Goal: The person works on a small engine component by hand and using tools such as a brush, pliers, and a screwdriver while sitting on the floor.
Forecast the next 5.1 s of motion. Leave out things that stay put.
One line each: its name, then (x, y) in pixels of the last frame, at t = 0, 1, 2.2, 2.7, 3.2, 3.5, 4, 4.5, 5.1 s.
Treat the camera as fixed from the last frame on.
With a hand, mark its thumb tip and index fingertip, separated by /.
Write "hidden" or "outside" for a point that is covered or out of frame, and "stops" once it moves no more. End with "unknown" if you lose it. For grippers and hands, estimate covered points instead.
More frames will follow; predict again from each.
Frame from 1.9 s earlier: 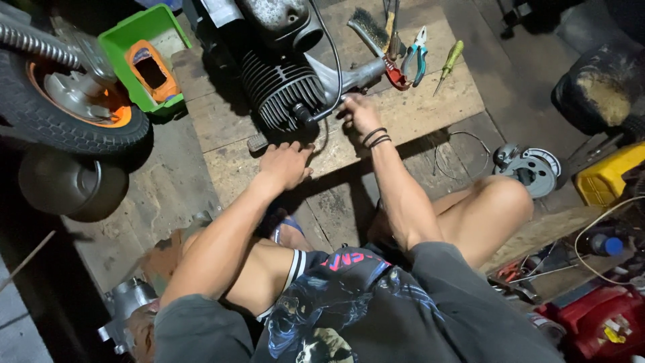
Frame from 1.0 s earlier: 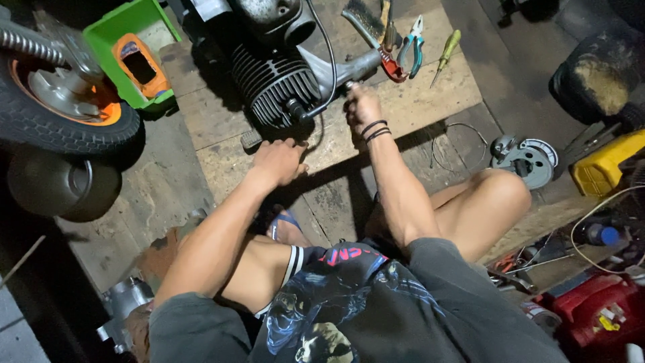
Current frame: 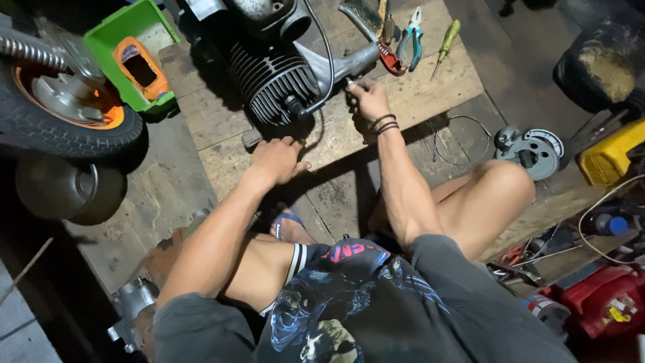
small metal socket piece: (350, 84) (348, 84) (336, 90) (337, 92) (344, 85) (340, 89) (338, 86) (345, 85) (344, 85)
right hand: (348, 87)/(347, 88) (349, 84)/(346, 84) (335, 89)/(337, 85) (335, 91)/(337, 86) (342, 88)/(344, 83) (337, 93)/(339, 88) (336, 87)/(339, 83) stops

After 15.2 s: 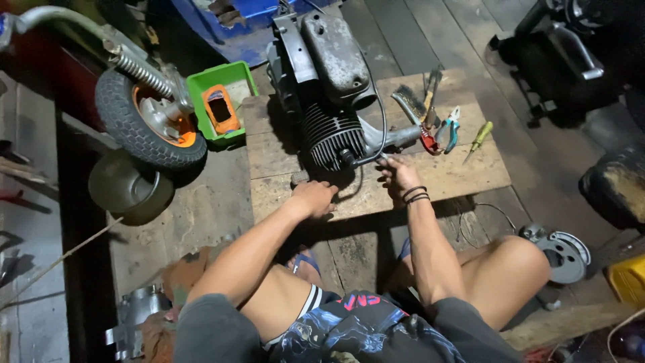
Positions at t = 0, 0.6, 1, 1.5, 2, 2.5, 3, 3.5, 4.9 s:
small metal socket piece: (385, 157) (382, 157) (390, 155) (382, 158) (390, 154) (398, 153) (395, 155) (381, 158) (383, 158)

